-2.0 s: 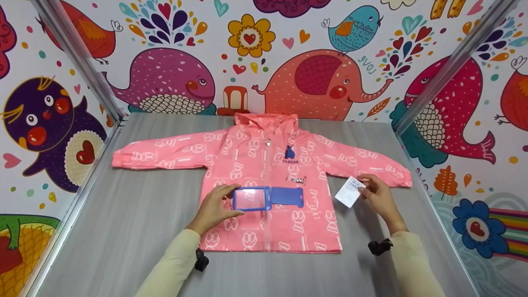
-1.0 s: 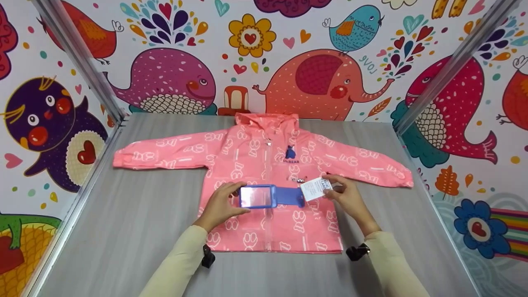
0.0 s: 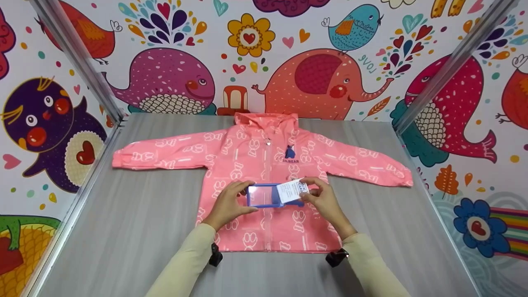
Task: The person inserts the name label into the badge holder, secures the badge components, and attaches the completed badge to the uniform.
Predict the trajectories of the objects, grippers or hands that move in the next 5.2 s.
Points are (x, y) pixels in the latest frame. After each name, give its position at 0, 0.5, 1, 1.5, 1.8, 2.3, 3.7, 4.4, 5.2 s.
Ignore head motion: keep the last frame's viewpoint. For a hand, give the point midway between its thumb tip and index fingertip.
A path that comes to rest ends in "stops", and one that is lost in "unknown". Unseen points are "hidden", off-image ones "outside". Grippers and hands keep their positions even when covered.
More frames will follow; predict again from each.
white printed name card: (292, 191) (290, 192) (288, 193) (286, 194) (284, 194) (281, 194) (277, 195) stops
right hand: (300, 192) (298, 195) (294, 197) (290, 198) (289, 198) (286, 198) (293, 195) (289, 197) (285, 197)

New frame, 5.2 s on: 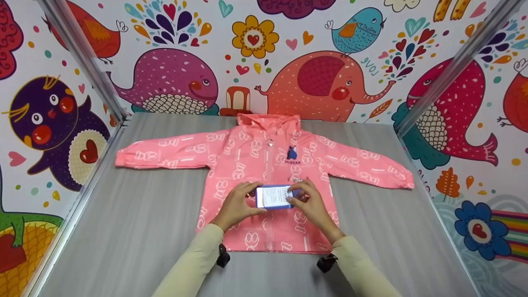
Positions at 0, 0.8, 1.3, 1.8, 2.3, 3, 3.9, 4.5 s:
white printed name card: (276, 196) (275, 196) (274, 197) (273, 197) (270, 196) (261, 198) stops
blue badge holder frame with clear window: (273, 197) (274, 197) (274, 197) (273, 197) (271, 196) (261, 199) stops
left hand: (265, 200) (266, 202) (267, 201) (266, 200) (262, 199) (251, 202) stops
right hand: (287, 198) (285, 200) (283, 200) (285, 198) (296, 191) (301, 199) stops

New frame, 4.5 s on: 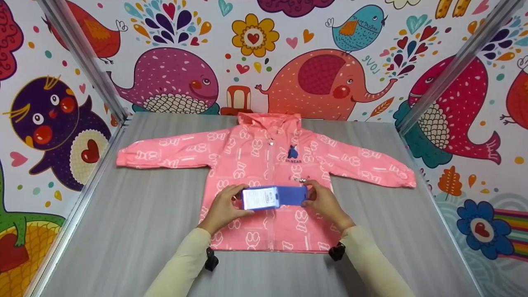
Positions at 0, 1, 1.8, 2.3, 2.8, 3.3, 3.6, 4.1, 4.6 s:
solid blue badge back cover: (292, 196) (290, 198) (293, 193) (292, 197) (290, 197) (289, 198) (289, 198) (284, 199) (282, 199)

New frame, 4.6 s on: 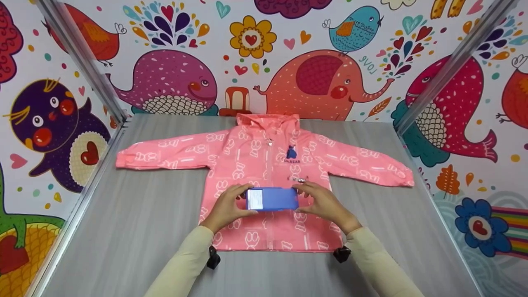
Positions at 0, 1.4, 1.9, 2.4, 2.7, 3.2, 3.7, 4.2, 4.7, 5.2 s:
solid blue badge back cover: (280, 199) (273, 200) (272, 199) (270, 199) (269, 199) (269, 199) (269, 199) (268, 199) stops
right hand: (293, 202) (287, 204) (285, 204) (284, 203) (283, 203) (285, 202) (284, 202) (283, 202) (283, 200) (283, 197)

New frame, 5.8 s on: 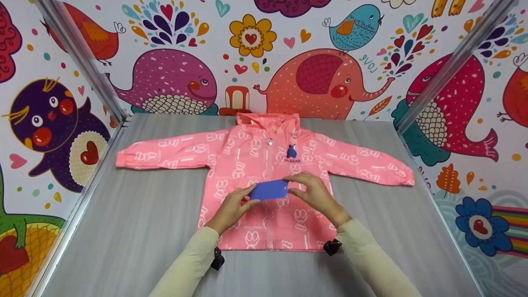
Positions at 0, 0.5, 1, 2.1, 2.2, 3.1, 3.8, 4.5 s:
white printed name card: hidden hidden (273, 198) (266, 204) (266, 204) (266, 204) (270, 197) (274, 186)
blue badge holder frame with clear window: (269, 191) (270, 192) (273, 197) (266, 202) (266, 202) (266, 203) (270, 196) (274, 184)
metal badge clip with clear strap: (300, 179) (300, 179) (300, 179) (300, 179) (300, 179) (303, 179) (295, 162) (286, 155)
left hand: (257, 196) (259, 202) (262, 198) (260, 196) (260, 196) (260, 195) (264, 188) (268, 177)
right hand: (285, 189) (284, 188) (281, 190) (296, 174) (300, 174) (303, 183) (298, 165) (287, 154)

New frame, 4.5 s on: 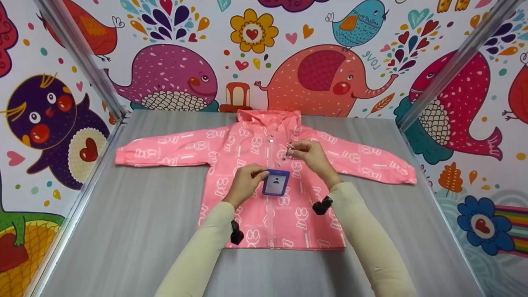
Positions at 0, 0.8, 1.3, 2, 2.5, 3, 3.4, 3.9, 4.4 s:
white printed name card: (276, 184) (276, 185) (275, 184) (272, 186) (272, 187) (271, 191) (271, 192) stops
blue badge holder frame with clear window: (276, 182) (276, 184) (275, 183) (273, 185) (272, 186) (271, 189) (271, 190) stops
metal badge clip with clear strap: (288, 153) (283, 159) (281, 161) (278, 161) (277, 162) (276, 163) stops
right hand: (288, 152) (281, 159) (278, 160) (276, 163) (275, 163) (275, 164) stops

